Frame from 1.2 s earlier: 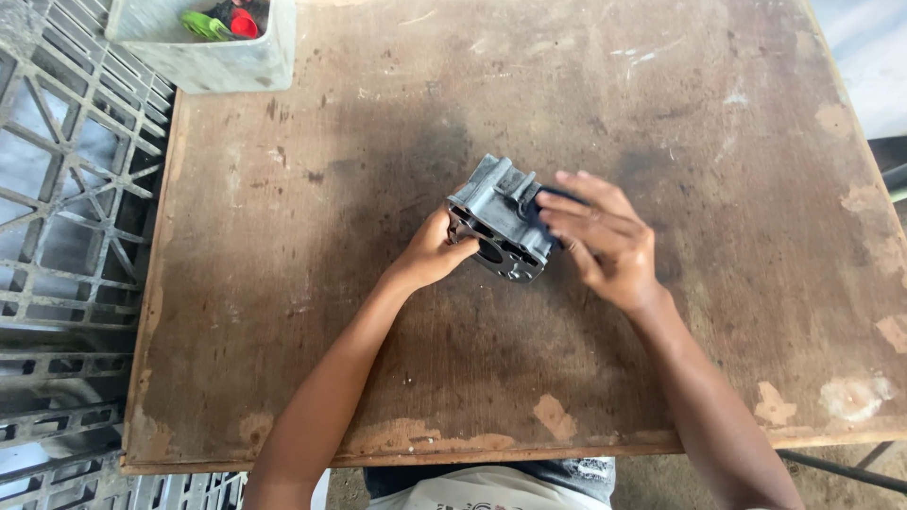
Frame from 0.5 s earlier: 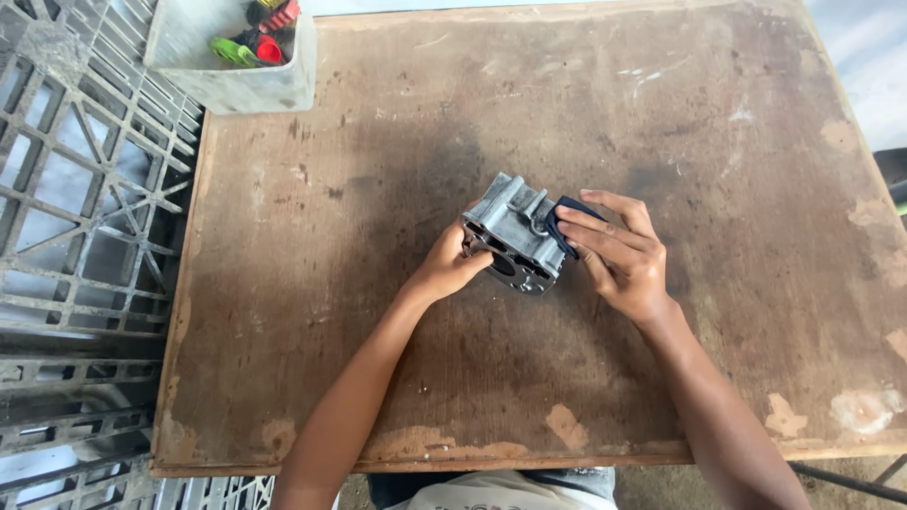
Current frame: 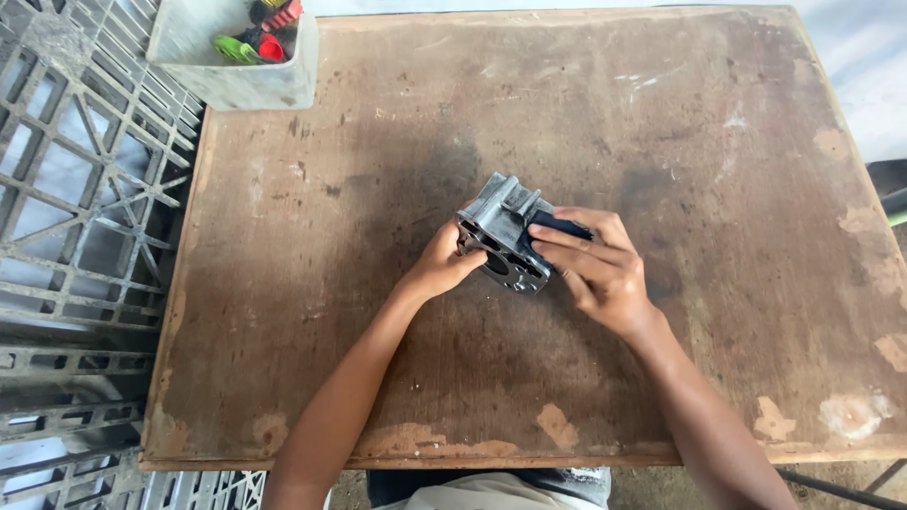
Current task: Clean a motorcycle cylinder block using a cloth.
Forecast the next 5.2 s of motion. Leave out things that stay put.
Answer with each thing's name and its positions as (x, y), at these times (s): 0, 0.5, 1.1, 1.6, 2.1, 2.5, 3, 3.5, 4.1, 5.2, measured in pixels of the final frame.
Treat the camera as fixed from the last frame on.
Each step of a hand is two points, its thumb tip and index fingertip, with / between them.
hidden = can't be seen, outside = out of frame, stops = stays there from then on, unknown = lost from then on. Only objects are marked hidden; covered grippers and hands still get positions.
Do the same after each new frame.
dark blue folded cloth: (554, 232) (558, 221) (557, 223) (564, 217) (552, 233) (563, 220) (551, 230) (571, 211) (569, 213) (551, 222)
left hand: (482, 262)/(494, 227) (484, 260)/(482, 248) stops
right hand: (546, 250)/(535, 248) (555, 237)/(545, 235) (557, 243)/(545, 241) (562, 229)/(554, 225) (546, 250)/(538, 243) (557, 238)/(550, 229) (546, 250)/(536, 243) (563, 230)/(554, 219) (561, 233)/(552, 222) (544, 243)/(534, 231)

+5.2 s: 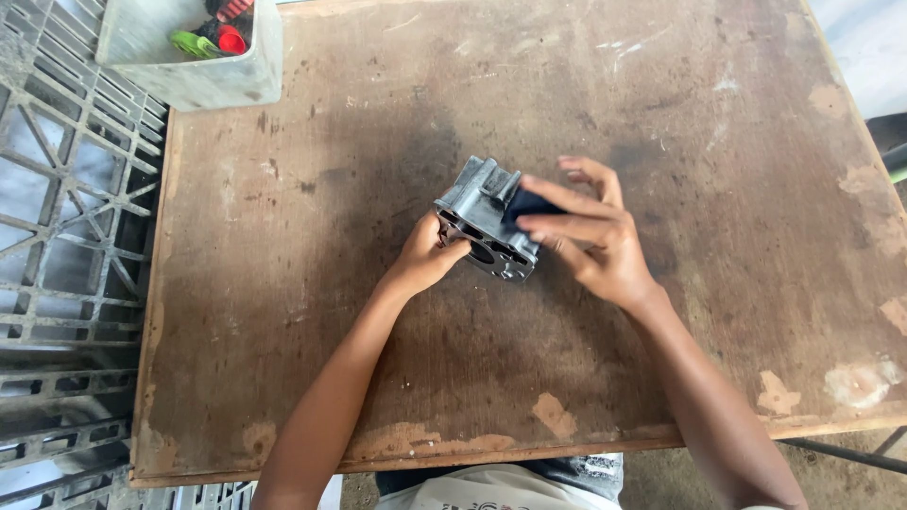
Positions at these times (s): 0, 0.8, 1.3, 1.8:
dark blue folded cloth: (533, 208) (534, 218) (549, 197) (547, 202)
right hand: (527, 230)/(516, 219) (527, 240)/(514, 236) (543, 216)/(530, 209) (539, 223)/(529, 214)

